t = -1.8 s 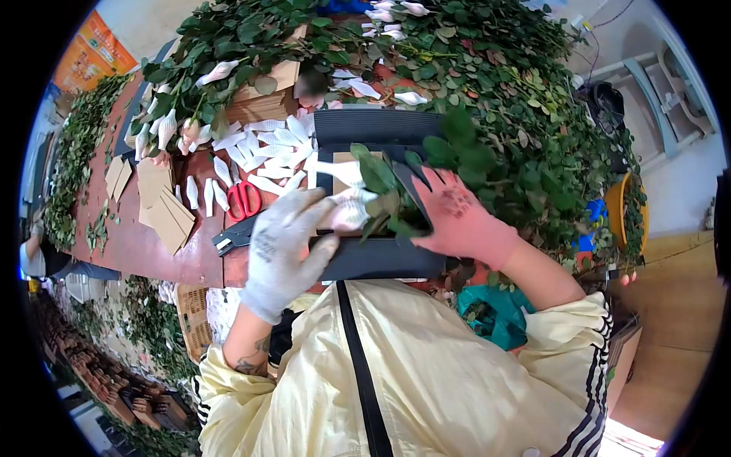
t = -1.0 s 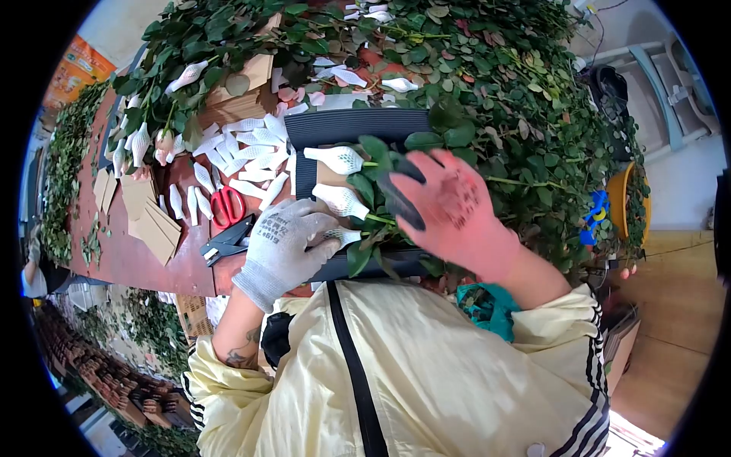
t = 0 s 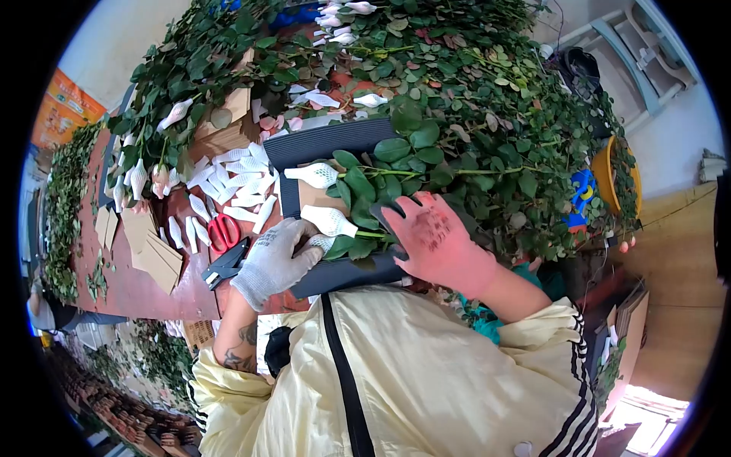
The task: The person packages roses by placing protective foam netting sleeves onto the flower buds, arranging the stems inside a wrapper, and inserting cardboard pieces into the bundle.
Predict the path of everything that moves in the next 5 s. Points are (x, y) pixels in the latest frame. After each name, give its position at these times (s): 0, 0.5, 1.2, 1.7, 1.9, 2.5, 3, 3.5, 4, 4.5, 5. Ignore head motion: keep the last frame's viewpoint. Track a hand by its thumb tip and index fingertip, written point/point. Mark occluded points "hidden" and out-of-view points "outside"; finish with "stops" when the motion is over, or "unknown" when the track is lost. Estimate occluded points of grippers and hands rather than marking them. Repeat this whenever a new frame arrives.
pink rose with leafy stem: (332, 222) (451, 158) (324, 189) (324, 221) (325, 221) (328, 222) (329, 223) (321, 221) (319, 218) stops
peach-pink rose with leafy stem: (320, 175) (320, 175) (320, 175) (320, 175) (320, 175) (322, 198) (324, 195) (326, 195) (327, 174) stops
white foam net sleeve: (327, 221) (435, 152) (317, 191) (318, 221) (322, 221) (325, 222) (325, 223) (317, 222) (314, 218) stops
white foam net sleeve: (314, 175) (314, 175) (314, 175) (314, 175) (314, 175) (317, 198) (322, 195) (323, 196) (321, 173) stops
left hand: (317, 252)/(310, 239) (319, 253)/(315, 239) (318, 252)/(311, 236) (311, 252)/(311, 237) (314, 251)/(305, 218) (326, 252)/(318, 211) (321, 247)/(318, 209) (311, 234)/(317, 213) (283, 233)/(284, 230) (303, 221)/(292, 217) (298, 233)/(288, 232)
right hand: (394, 253)/(387, 211) (520, 224)/(530, 176) (460, 179)/(407, 148) (380, 221)/(357, 213) (384, 226)/(360, 220) (349, 199)/(333, 179) (349, 214)/(333, 197) (347, 239)/(335, 226) (352, 243)/(334, 220) (358, 226)/(342, 222) (360, 244)/(343, 229)

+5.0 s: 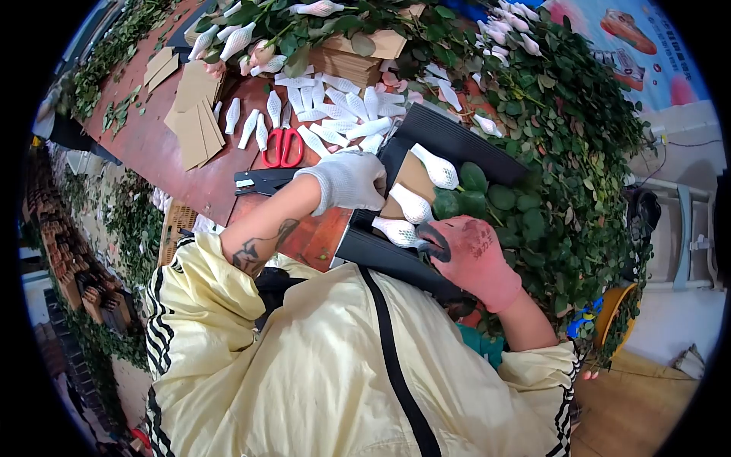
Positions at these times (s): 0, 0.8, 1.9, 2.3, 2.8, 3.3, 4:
pink rose with leafy stem: (416, 208) (412, 208) (412, 208) (420, 207) (400, 209) (396, 209) (390, 204)
white foam net sleeve: (411, 205) (408, 204) (408, 204) (416, 202) (394, 207) (392, 207) hidden
left hand: (383, 206)/(369, 197) (377, 230)/(373, 216) (373, 241)/(387, 217) (398, 261)/(406, 240) (398, 261)/(405, 240) (381, 199)/(373, 198) (309, 165)/(315, 146)
right hand: (434, 253)/(429, 232) (426, 252)/(426, 223) (427, 247)/(420, 230) (440, 240)/(445, 207) (428, 237)/(428, 207) stops

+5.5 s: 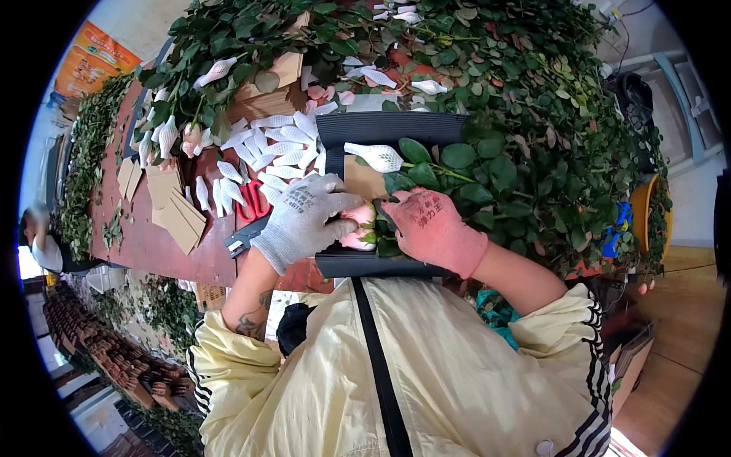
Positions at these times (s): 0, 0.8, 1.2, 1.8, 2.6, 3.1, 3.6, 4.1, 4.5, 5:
pink rose with leafy stem: (360, 238) (358, 239) (366, 240) hidden hidden (344, 231) (344, 231) hidden hidden hidden
peach-pink rose with leafy stem: (384, 158) (384, 158) (384, 158) (381, 158) (371, 191) (374, 190) (374, 188) (376, 188) (377, 192) (395, 193)
white foam net sleeve: (377, 157) (377, 157) (377, 157) (380, 156) (373, 191) (377, 193) (373, 190) (256, 182) stops
left hand: (354, 225)/(356, 203) (255, 232)/(257, 209) (355, 262)/(355, 244) (364, 261)/(353, 212) (369, 262)/(359, 218) (350, 238)/(346, 199) (313, 183)/(312, 175) (365, 257)/(366, 214) (365, 257)/(362, 216) (356, 241)/(357, 227)
right hand: (401, 230)/(389, 210) (404, 237)/(389, 211) (404, 229)/(391, 204) (405, 182)/(406, 148) (395, 208)/(385, 178) (400, 205)/(391, 178) (403, 202)/(394, 174) (403, 203)/(394, 173) (404, 199)/(393, 173) (412, 199)/(395, 180)

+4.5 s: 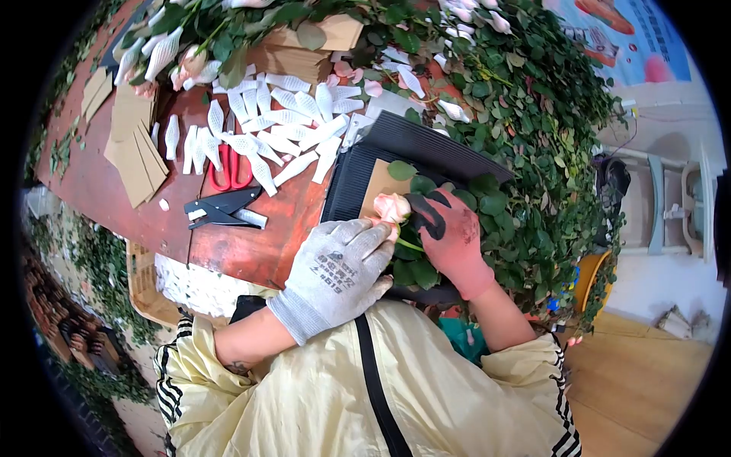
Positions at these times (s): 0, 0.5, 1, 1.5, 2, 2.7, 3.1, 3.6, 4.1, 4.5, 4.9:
pink rose with leafy stem: (386, 232) (367, 222) (380, 223) (397, 239) (398, 237) (397, 236) (399, 237) (398, 231) hidden hidden hidden
peach-pink rose with leafy stem: (392, 208) (412, 216) (424, 197) (711, 262) (683, 384) hidden hidden hidden hidden hidden hidden
pair of sleeved roses: hidden hidden hidden hidden hidden hidden hidden (498, 23) (556, 30) (627, 95) (514, 33)
left hand: (382, 283)/(394, 240) (371, 261)/(374, 245) (379, 283)/(393, 239) (388, 293)/(405, 251) (383, 287)/(408, 251) (392, 295)/(410, 255) (393, 295)/(408, 254) (388, 276)/(410, 245) (402, 257)/(409, 238) (390, 282)/(409, 247) (382, 269)/(405, 243)
right hand: (422, 227)/(422, 197) (428, 228)/(418, 204) (454, 220)/(454, 179) unknown

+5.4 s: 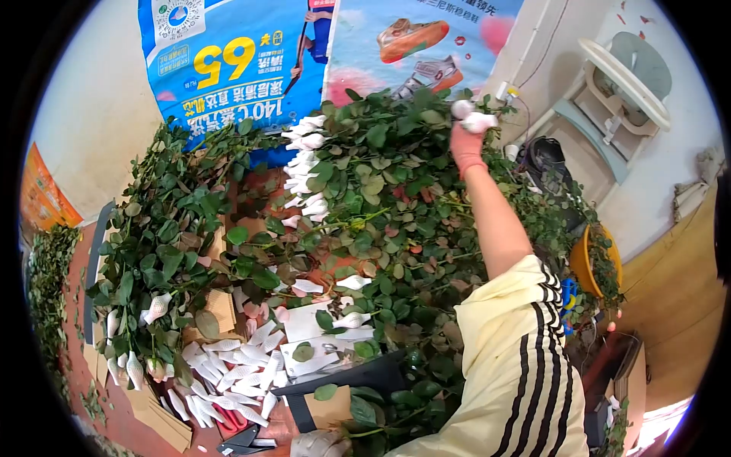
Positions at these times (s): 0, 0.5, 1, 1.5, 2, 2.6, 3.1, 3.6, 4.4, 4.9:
pair of sleeved roses: (472, 118) (640, 150) (340, 219) (359, 226) (359, 226) (359, 226) hidden hidden hidden hidden
bunch of sleeved roses: (308, 128) (308, 128) (308, 128) (308, 128) (318, 135) (351, 116) (377, 259) (363, 250) stops
leafy rose in white sleeve: hidden hidden hidden hidden hidden hidden (362, 225) (362, 225) (484, 151) (421, 216)
left hand: outside/(349, 445) outside/(352, 447) outside/(349, 444) outside/(345, 443) (341, 443)/(343, 435) outside/(346, 443) outside/(350, 443) stops
right hand: (454, 123)/(457, 118) (625, 129)/(625, 125) (363, 199)/(360, 193) (349, 136)/(353, 112) (341, 150)/(337, 138) (394, 117)/(384, 104) (418, 250)/(405, 239) (397, 195)/(390, 192) (475, 150)/(472, 126) (446, 173)/(423, 157)

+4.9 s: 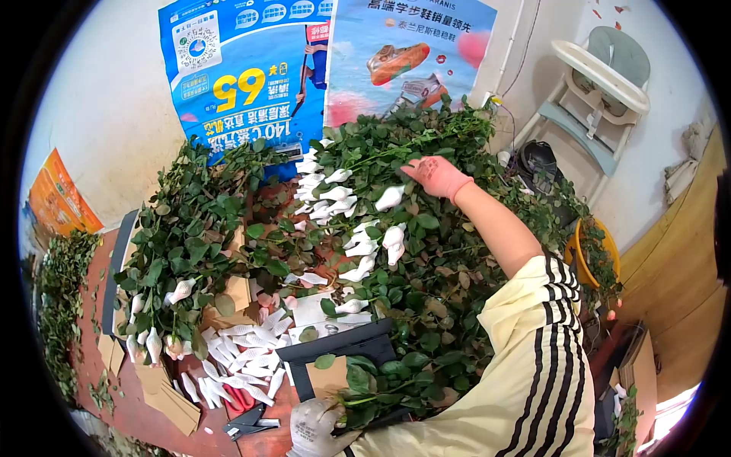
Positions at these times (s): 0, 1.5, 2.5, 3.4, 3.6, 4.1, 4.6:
leafy rose in white sleeve: (391, 198) (684, 113) (490, 398) outside outside (483, 425) (327, 396)
left hand: (354, 432)/(344, 411) (360, 435)/(345, 414) (356, 439)/(340, 416) (462, 397)/(470, 371) (465, 400)/(474, 379) (357, 432)/(338, 401) (364, 440)/(342, 412)
right hand: (423, 173)/(405, 162) (644, 88)/(645, 70) (483, 280)/(493, 262) (452, 314)/(469, 287) (451, 309)/(467, 293) (586, 242)/(589, 226) (378, 379)/(360, 371)

